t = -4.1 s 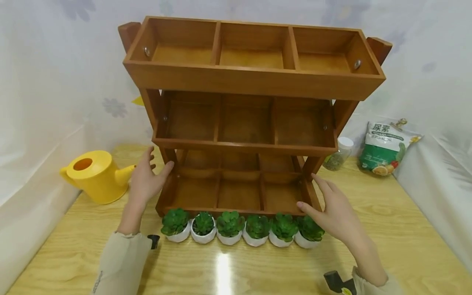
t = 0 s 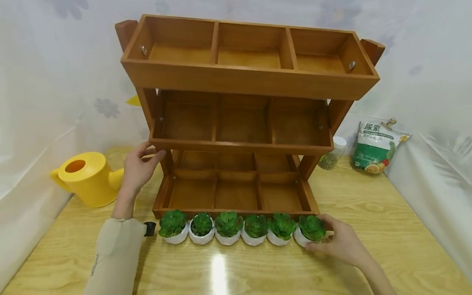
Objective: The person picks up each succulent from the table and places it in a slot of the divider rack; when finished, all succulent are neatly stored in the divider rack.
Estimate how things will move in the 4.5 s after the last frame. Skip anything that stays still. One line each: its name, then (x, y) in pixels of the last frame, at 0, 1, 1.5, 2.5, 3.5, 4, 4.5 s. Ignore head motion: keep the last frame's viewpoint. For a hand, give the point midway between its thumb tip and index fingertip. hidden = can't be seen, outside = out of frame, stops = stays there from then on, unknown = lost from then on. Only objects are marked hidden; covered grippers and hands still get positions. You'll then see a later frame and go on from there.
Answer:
succulent in white pot: (310, 231) (308, 198) (289, 187) (275, 189) (280, 193) stops
right hand: (310, 233) (314, 196) (293, 187) (280, 188) (293, 187) (302, 198) (299, 215)

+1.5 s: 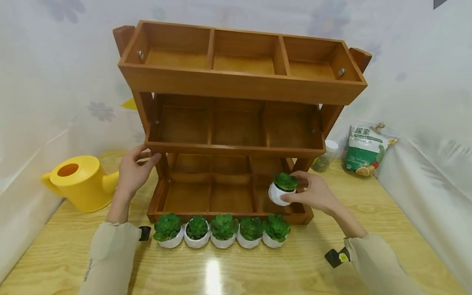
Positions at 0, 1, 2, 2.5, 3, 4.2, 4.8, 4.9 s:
succulent in white pot: (283, 189) (269, 191) (275, 194) stops
right hand: (287, 189) (275, 190) (287, 189) (296, 199) (293, 217) (279, 233) stops

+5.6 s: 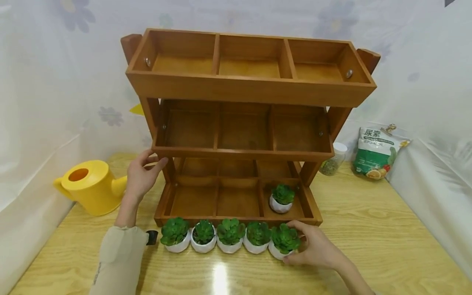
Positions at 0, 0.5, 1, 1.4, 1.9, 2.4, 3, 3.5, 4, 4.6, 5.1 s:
succulent in white pot: (284, 242) (284, 241) (289, 236) (278, 213) (260, 198) (248, 195) (233, 194) (231, 196) (236, 199) stops
right hand: (285, 242) (286, 241) (290, 235) (283, 210) (263, 197) (251, 192) (238, 191) (236, 195) (240, 197) (253, 194) (273, 204)

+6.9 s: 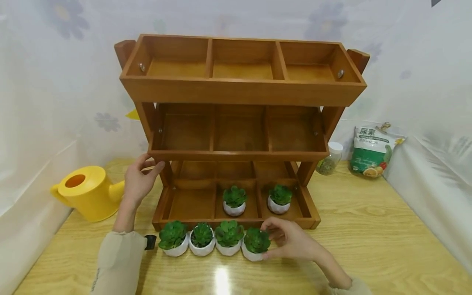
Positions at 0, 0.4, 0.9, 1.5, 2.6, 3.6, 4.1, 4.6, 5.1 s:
succulent in white pot: (256, 244) (256, 245) (256, 245) (256, 245) (242, 204) (197, 201) (188, 197) (187, 199) (190, 203)
right hand: (263, 243) (254, 246) (256, 247) (256, 246) (246, 203) (199, 198) (189, 195) (190, 197) (193, 202)

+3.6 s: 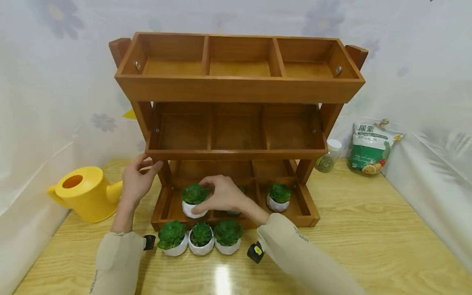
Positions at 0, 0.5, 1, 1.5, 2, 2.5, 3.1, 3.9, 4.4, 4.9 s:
succulent in white pot: (195, 201) (187, 197) (186, 199) (189, 203) stops
right hand: (197, 198) (188, 195) (189, 197) (192, 201) (193, 201) (206, 199) (233, 216) (245, 232) (240, 238) (242, 243)

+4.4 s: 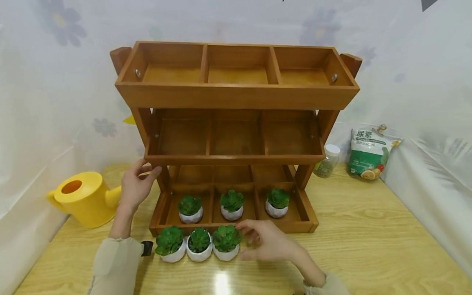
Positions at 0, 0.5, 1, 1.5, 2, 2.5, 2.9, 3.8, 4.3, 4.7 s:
succulent in white pot: (226, 243) (227, 245) (227, 249) (226, 255) (226, 256) (226, 255) (226, 253) (242, 195) (265, 154) (283, 133)
right hand: (238, 243) (240, 249) (232, 250) (227, 258) (227, 259) (227, 258) (228, 253) (245, 194) (268, 155) (287, 132)

